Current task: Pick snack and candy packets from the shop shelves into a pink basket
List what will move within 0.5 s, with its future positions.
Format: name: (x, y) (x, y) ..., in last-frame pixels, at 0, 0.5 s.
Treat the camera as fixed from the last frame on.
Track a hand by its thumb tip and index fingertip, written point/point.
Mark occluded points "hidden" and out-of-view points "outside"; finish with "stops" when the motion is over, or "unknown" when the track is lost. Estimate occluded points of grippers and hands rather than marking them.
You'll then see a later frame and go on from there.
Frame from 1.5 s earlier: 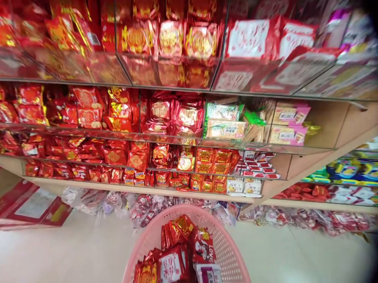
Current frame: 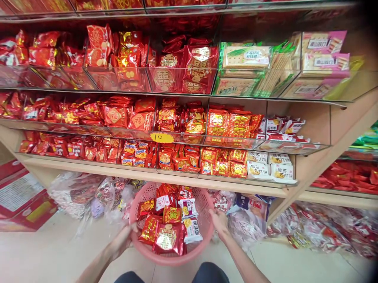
pink plastic basket of snack packets: (171, 221) (163, 213)
left hand: (139, 231)/(139, 229) (129, 225)/(133, 220)
right hand: (210, 210)/(214, 215) (200, 199)/(204, 205)

